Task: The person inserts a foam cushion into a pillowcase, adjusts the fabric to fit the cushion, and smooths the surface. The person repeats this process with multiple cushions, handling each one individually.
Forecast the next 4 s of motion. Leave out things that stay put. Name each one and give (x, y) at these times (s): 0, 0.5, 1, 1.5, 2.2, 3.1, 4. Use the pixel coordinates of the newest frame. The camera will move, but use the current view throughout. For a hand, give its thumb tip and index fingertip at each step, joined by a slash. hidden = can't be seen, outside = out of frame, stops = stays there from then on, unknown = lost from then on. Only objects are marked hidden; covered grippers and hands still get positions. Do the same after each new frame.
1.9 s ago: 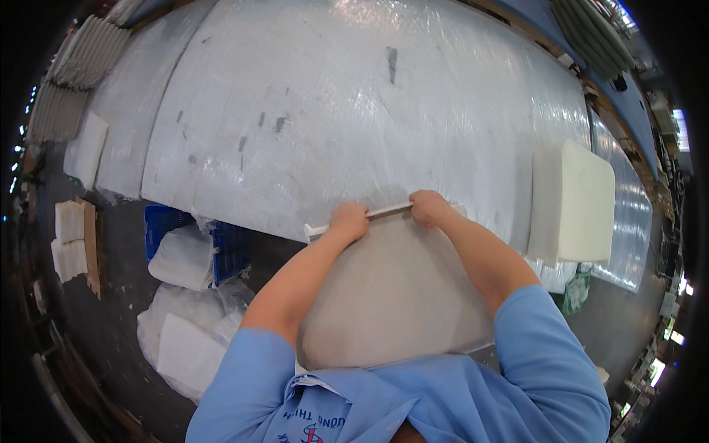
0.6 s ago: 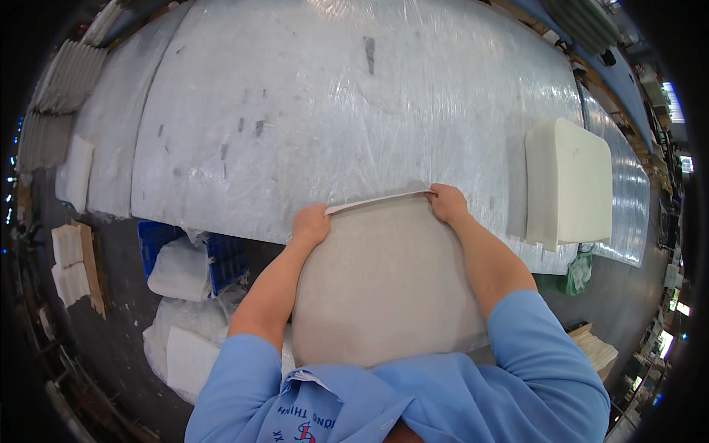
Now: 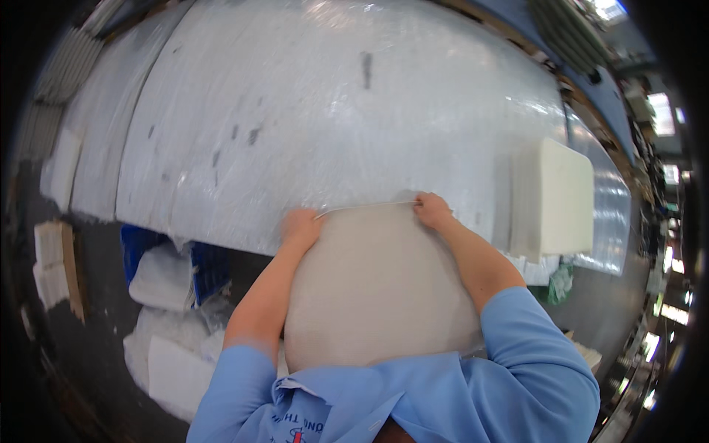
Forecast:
foam cushion in beige fabric cover: (379, 288) (391, 299) (380, 305) (370, 300) (423, 228) (412, 194) (431, 167)
left hand: (323, 218)/(314, 221) (301, 298)/(291, 280) (306, 259)/(292, 265) (301, 232)/(292, 244) (330, 209)/(316, 194) (419, 113)/(391, 68) (452, 75)/(453, 61)
right hand: (412, 206)/(416, 201) (454, 276)/(457, 266) (423, 237)/(431, 245) (420, 216)/(426, 227) (518, 225)/(522, 173) (452, 146)/(483, 119) (494, 91)/(486, 91)

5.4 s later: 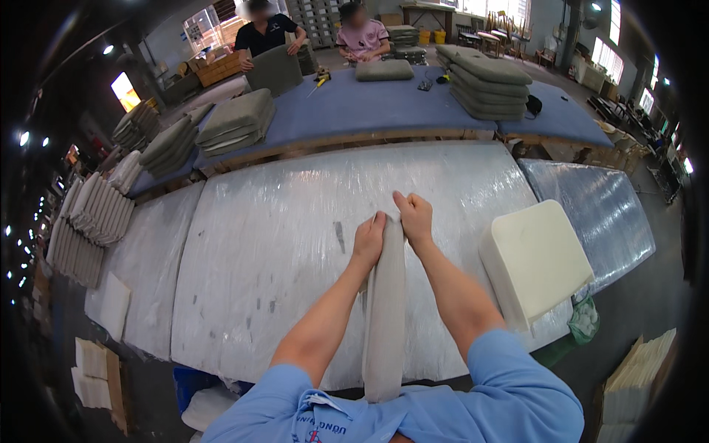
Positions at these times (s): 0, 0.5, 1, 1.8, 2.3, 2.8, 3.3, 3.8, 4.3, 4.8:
foam cushion in beige fabric cover: (387, 305) (390, 315) (388, 308) (349, 313) (359, 349) (363, 317) (361, 320) (356, 335) (333, 323) (336, 339)
left hand: (382, 212)/(390, 223) (381, 227)/(381, 211) (389, 191)/(389, 205) (294, 230)/(298, 233) (254, 309)/(260, 310) (376, 321)/(377, 288) (422, 312)/(424, 289) (432, 327)/(429, 313) (425, 322)/(410, 302) (429, 333)/(417, 321)
right hand: (395, 195)/(399, 208) (395, 215)/(392, 215) (404, 205)/(393, 224) (382, 398)/(377, 342) (454, 360)/(440, 347) (441, 294)/(435, 272) (431, 306)/(435, 289) (441, 308)/(441, 314) (432, 319)/(432, 290) (436, 313)/(440, 311)

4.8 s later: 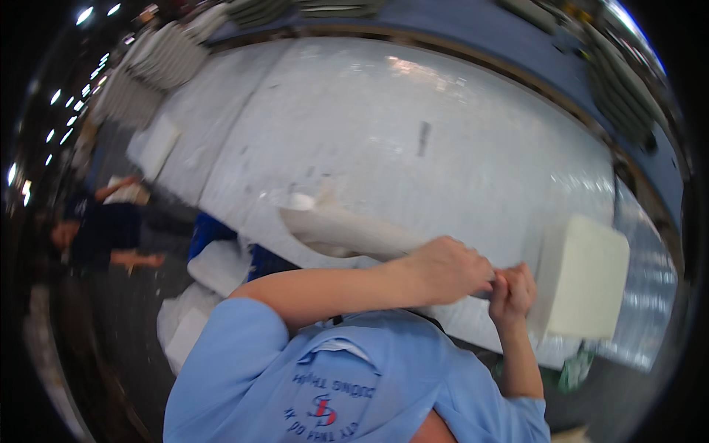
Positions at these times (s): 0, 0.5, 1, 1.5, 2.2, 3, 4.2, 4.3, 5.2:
foam cushion in beige fabric cover: (382, 246) (392, 254) (385, 283) (379, 299) (381, 305) (375, 303) (379, 303) (389, 298) (394, 266)
left hand: (477, 293)/(472, 273) (421, 276)/(426, 247) (398, 319)/(396, 289) (397, 326)/(399, 298) (416, 286)/(415, 276) (358, 297)/(354, 272) (309, 311)/(318, 276) (312, 288)/(316, 254) (373, 253)/(381, 217)
right hand: (494, 276)/(498, 277) (448, 297)/(460, 264) (437, 335)/(443, 314) (422, 332)/(420, 314) (414, 291)/(415, 277) (435, 315)/(439, 298) (502, 321)/(490, 319) (505, 306)/(498, 303) (379, 256)/(390, 227)

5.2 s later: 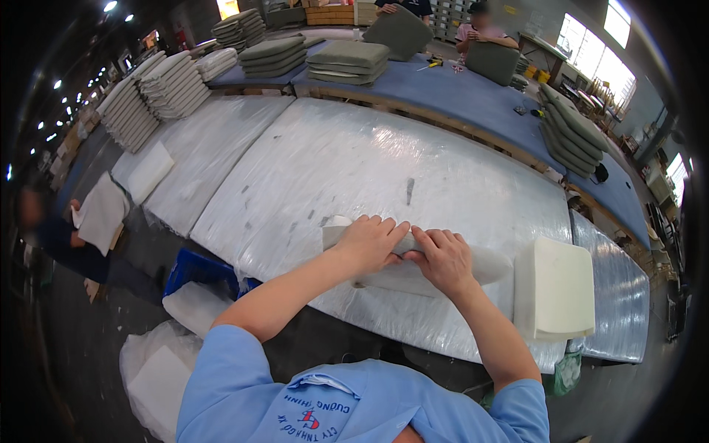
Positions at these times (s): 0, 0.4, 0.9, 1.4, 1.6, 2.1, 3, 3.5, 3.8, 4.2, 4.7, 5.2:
foam cushion in beige fabric cover: (415, 264) (413, 267) (405, 270) (415, 259) (409, 256) (427, 254) (467, 230) (463, 237) (458, 245) (460, 249) (439, 247) (426, 246)
left hand: (394, 259)/(402, 227) (398, 259)/(399, 244) (343, 266)/(330, 242) (362, 259)/(349, 240) (351, 252)/(328, 223) (469, 283)/(487, 253) (485, 255)/(492, 243) (488, 268)/(488, 254) (481, 290)/(479, 264) (483, 294)/(473, 272) (465, 285)/(467, 251) (464, 271)/(449, 257)
right hand: (405, 254)/(413, 230) (408, 254)/(413, 244) (405, 268)/(413, 258) (412, 264)/(417, 240) (455, 276)/(461, 240) (486, 273)/(492, 250) (490, 253)/(494, 252) (492, 261)/(491, 262) (492, 268)/(492, 270) (496, 270)/(488, 269) (493, 259)/(481, 264) (473, 268)/(484, 249)

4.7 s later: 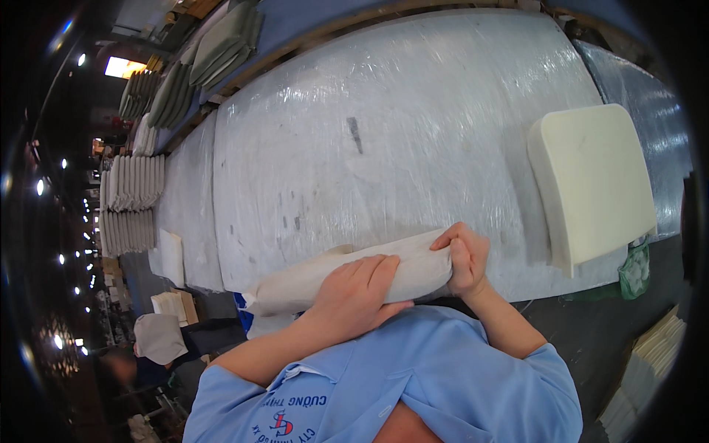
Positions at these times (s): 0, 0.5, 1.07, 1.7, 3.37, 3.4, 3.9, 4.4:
foam cushion in beige fabric cover: (352, 277) (337, 281) (336, 279) (347, 283) (339, 301) (337, 300) (336, 282) (341, 292)
left hand: (408, 305)/(396, 260) (405, 283)/(387, 260) (408, 291)/(391, 263) (410, 300)/(413, 273) (363, 326)/(359, 297) (363, 321)/(359, 291) (359, 284)/(358, 265) (368, 312)/(364, 295)
right hand: (452, 240)/(441, 246) (407, 287)/(411, 260) (415, 276)/(417, 268) (417, 293)/(421, 285) (394, 315)/(391, 305) (392, 312)/(388, 301) (380, 282)/(374, 274) (383, 310)/(382, 303)

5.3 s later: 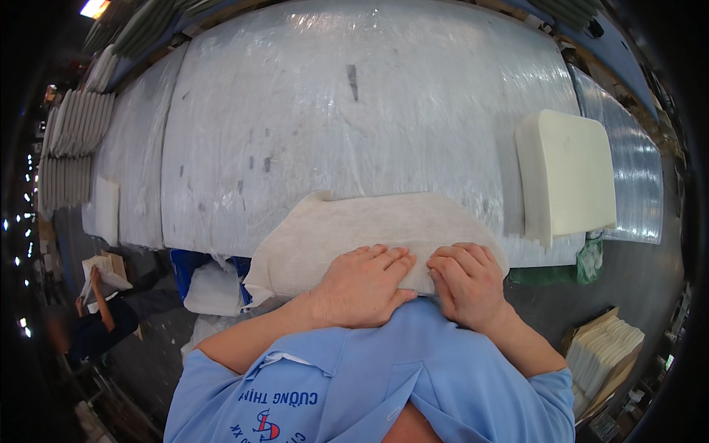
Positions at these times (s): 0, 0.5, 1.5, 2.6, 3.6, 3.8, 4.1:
foam cushion in beige fabric cover: (377, 244) (381, 241) (372, 247) (362, 220) (362, 225) (366, 223) (371, 222)
left hand: (410, 293)/(408, 256) (396, 286)/(397, 247) (346, 281)/(352, 251) (359, 229)/(357, 213) (364, 246)/(367, 213) (366, 232)/(365, 205) (368, 233)/(366, 205)
right hand: (432, 279)/(432, 261) (431, 295)/(435, 261) (432, 233)/(427, 215) (381, 230)/(380, 214) (385, 235)/(387, 224) (403, 231)/(401, 212) (406, 228)/(406, 213)

